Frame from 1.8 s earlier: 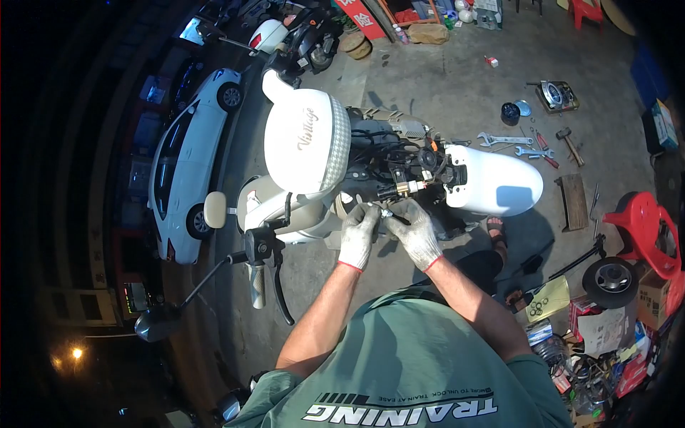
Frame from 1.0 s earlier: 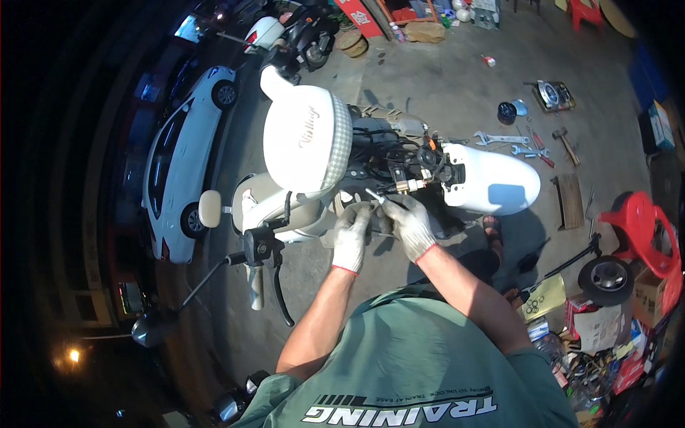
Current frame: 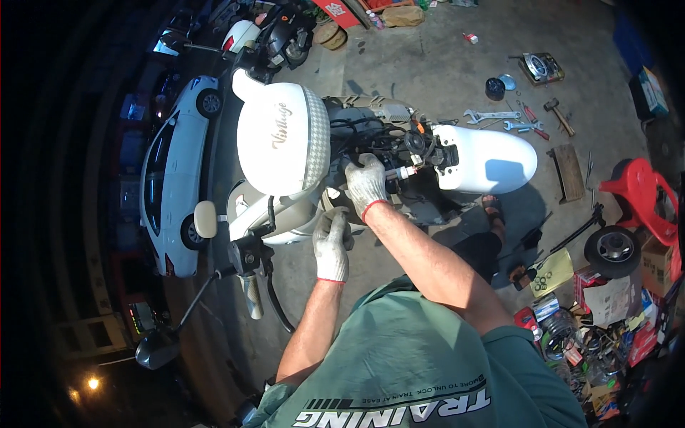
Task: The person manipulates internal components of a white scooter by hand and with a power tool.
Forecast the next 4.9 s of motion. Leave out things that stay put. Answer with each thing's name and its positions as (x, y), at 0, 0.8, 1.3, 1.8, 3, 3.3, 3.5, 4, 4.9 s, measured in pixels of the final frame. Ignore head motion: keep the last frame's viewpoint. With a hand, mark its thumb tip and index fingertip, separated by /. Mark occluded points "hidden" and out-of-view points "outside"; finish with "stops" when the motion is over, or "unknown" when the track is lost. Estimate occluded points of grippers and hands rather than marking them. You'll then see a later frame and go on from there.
white scooter handlebar assembly: (272, 167) (272, 167) (271, 167) (275, 165) (277, 167) (273, 171) (269, 171) (271, 153) (259, 162)
left hand: (340, 214)/(345, 212) (290, 271)/(300, 269) (254, 283)/(247, 276) (258, 273)/(251, 270) (260, 276)/(254, 273) (264, 296)/(260, 282) (256, 295)/(263, 291) (207, 266)/(242, 245) (248, 284)/(263, 263)
right hand: (346, 163)/(355, 154) (340, 156)/(348, 157) (344, 153)/(346, 149) (345, 151)/(352, 145) (351, 154)/(358, 153) (358, 152)/(358, 152) (352, 149)/(355, 153) (352, 141)/(356, 138) (353, 146)/(351, 134)

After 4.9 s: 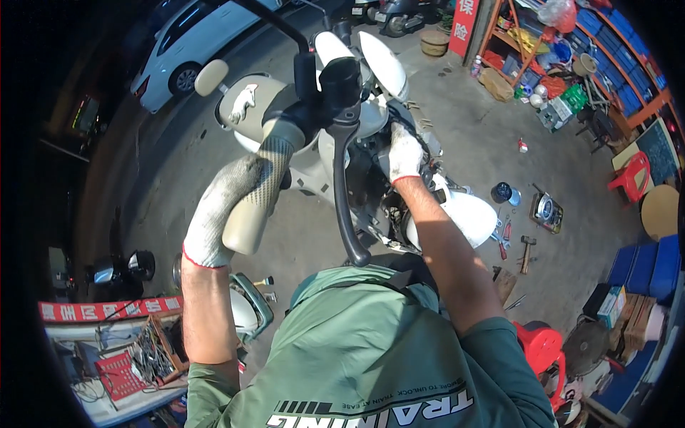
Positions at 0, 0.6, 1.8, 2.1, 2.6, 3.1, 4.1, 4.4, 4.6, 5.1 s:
white scooter handlebar assembly: (351, 91) (359, 95) (367, 83) (358, 83) (363, 83) (346, 85) (376, 86) (387, 61) (361, 70) (343, 81)
left hand: (248, 168)/(268, 161) (222, 174)/(256, 182) (254, 175)/(272, 178) (255, 172)/(272, 180) (249, 165)/(270, 178) (219, 172)/(234, 150) (221, 226)/(248, 194) (268, 192)/(271, 164) (242, 198)/(250, 183) (211, 193)/(230, 194)
right hand: (387, 137)/(393, 128) (382, 140)/(389, 140) (379, 142)/(388, 131) (386, 138)/(389, 129) (389, 138)/(387, 129) (402, 135)/(413, 120) (399, 115)/(399, 106) (401, 109)/(400, 102) (400, 111)/(397, 104) (393, 115)/(393, 108)

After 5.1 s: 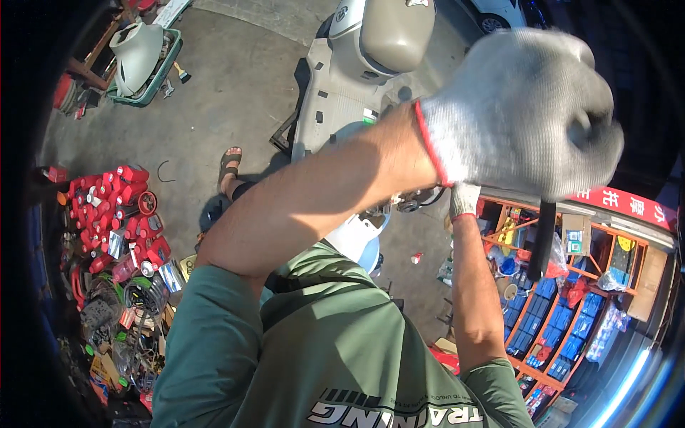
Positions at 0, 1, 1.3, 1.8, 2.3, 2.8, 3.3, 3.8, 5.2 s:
white scooter handlebar assembly: (546, 160) (515, 133) (529, 141) (537, 174) (520, 137) (523, 139) (506, 141) stops
left hand: (599, 125)/(570, 122) (579, 81)/(551, 71) (593, 116)/(572, 100) (604, 163)/(591, 154) (601, 84)/(586, 103) (612, 110)/(594, 104) (458, 99)/(461, 94) (427, 149)/(426, 146) (439, 148)/(440, 146)
right hand: (455, 161)/(458, 157) (445, 167)/(450, 166) (447, 158)/(456, 153) (444, 157)/(453, 153) (444, 157)/(457, 152) (441, 160)/(450, 156) (444, 158)/(453, 155) (448, 171)/(454, 165) (454, 166)/(452, 164)

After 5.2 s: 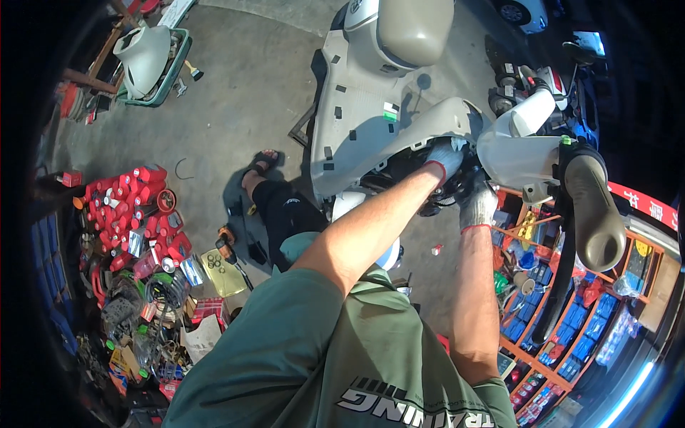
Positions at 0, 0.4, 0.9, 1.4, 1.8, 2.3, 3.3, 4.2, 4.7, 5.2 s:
left hand: (461, 151)/(462, 148) (467, 147)/(466, 145) (465, 146)/(465, 146) (467, 147)/(468, 145) (472, 143)/(471, 141) (472, 139)/(476, 143) (473, 148)/(478, 151) stops

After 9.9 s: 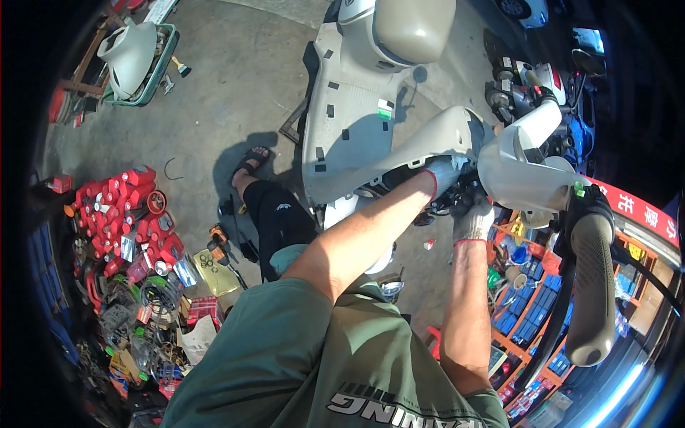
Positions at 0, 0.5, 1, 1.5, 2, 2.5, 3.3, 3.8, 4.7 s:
white scooter handlebar assembly: (531, 180) (531, 180) (531, 180) (604, 282) (565, 234) (567, 241) (561, 228) (557, 221) (545, 200)
left hand: (471, 166)/(473, 167) (466, 166)/(466, 168) (445, 192)/(441, 184) (639, 312)/(630, 255) (620, 296)/(618, 244) (615, 302)/(617, 249) (620, 287)/(615, 230) (625, 272)/(618, 218) (628, 231)/(610, 174)
right hand: (479, 186)/(474, 186) (479, 187)/(473, 183) (458, 211)/(451, 208) (424, 236)/(419, 236) (438, 223)/(440, 218) (426, 211)/(432, 211) (437, 206)/(443, 202) (440, 208)/(449, 200) (444, 206)/(449, 196)

